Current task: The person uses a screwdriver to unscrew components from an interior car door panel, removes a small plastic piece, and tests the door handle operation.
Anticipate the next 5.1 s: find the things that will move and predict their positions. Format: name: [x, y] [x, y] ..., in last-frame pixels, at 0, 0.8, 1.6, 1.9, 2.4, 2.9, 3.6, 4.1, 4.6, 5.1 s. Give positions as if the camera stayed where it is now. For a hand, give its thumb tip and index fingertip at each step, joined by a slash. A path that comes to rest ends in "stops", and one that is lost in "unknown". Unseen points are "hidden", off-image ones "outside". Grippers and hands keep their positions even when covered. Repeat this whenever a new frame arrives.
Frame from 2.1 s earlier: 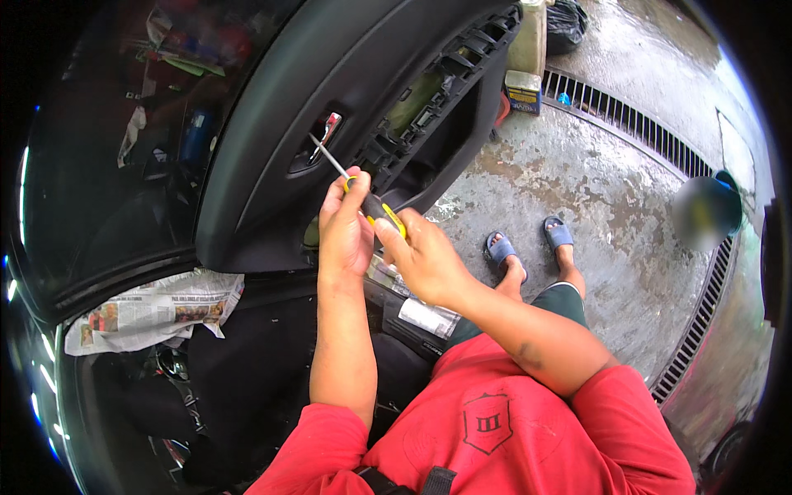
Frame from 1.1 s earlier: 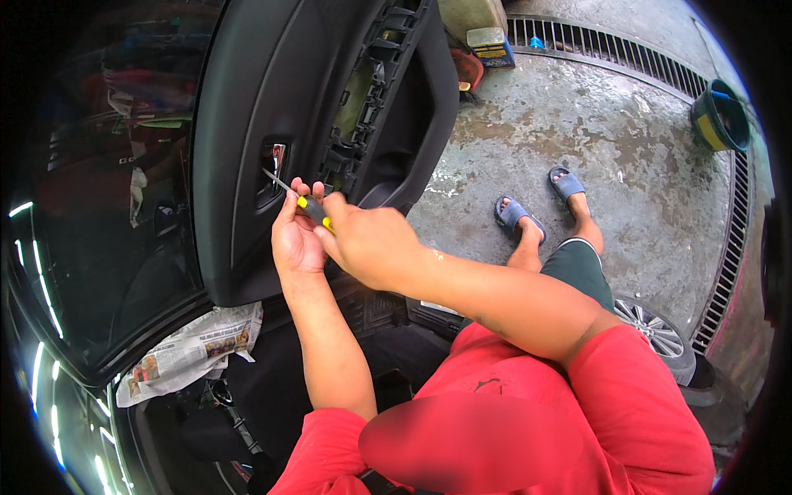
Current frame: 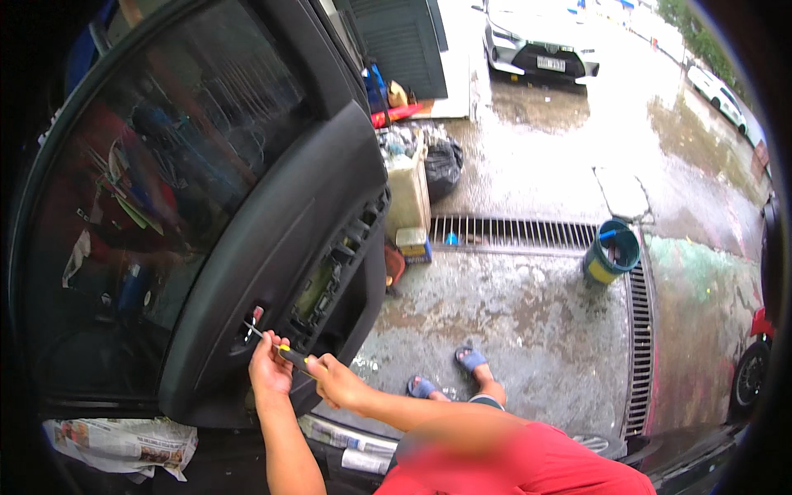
left hand: [262, 333]/[267, 332] [256, 331]/[262, 330] [260, 331]/[264, 327] [262, 327]/[263, 325] [260, 338]/[263, 330] [261, 330]/[262, 329] [255, 331]/[258, 327] [257, 329]/[257, 326] stops
right hand: [304, 374]/[320, 365] [298, 374]/[301, 375] [296, 372]/[300, 367] [296, 375]/[300, 357] [299, 375]/[306, 359] [294, 391]/[291, 363] [302, 365]/[299, 369] [299, 363]/[295, 374] [303, 358]/[294, 368] [282, 374]/[288, 356]

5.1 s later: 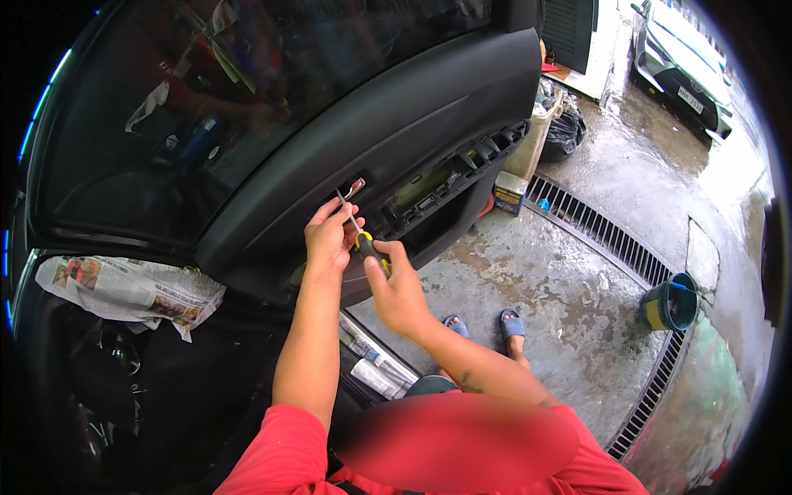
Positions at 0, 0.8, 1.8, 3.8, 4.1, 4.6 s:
yellow and black screwdriver: [364, 239] [367, 244] [334, 471] stops
small black plastic cover: hidden hidden hidden [348, 329] [379, 314] [390, 289]
left hand: [349, 204]/[343, 198] [356, 197]/[344, 198] [333, 469]/[331, 470] [329, 460]/[326, 467] [353, 369]/[353, 368] [381, 288]/[380, 288]
right hand: [368, 260]/[379, 243] [372, 257]/[366, 257] [464, 324]/[459, 315] [340, 302]/[334, 324] [376, 267]/[360, 306] [382, 243]/[374, 259]

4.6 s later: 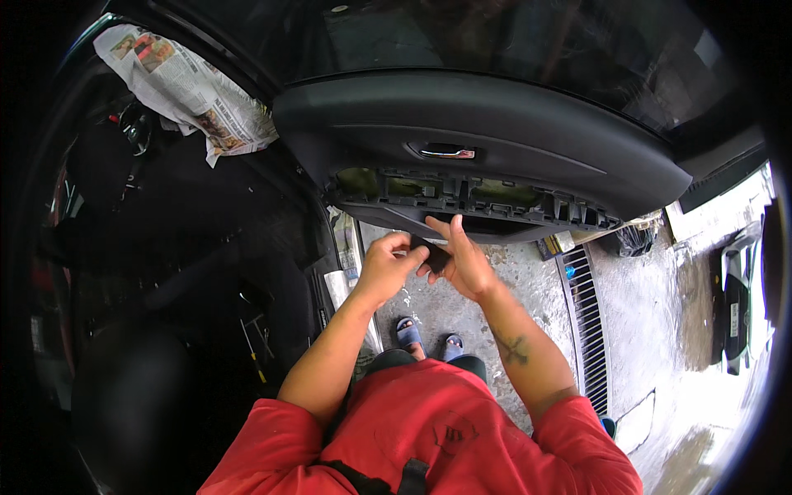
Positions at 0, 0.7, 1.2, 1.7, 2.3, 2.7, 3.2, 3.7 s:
small black plastic cover: [429, 255] [413, 169] [439, 144] [438, 147] [436, 150] [440, 148] [447, 150] [450, 149]
chrome door handle lever: [448, 153] [455, 165] stops
left hand: [424, 249]/[422, 247] [405, 171]/[404, 175] [435, 147]/[433, 145] [430, 144]/[420, 144] [433, 140]/[422, 146] [432, 140]/[421, 149] [444, 138]/[433, 141] [442, 140]/[428, 149]
right hand: [455, 218]/[434, 219] [452, 197]/[453, 172] [453, 209]/[455, 169] stops

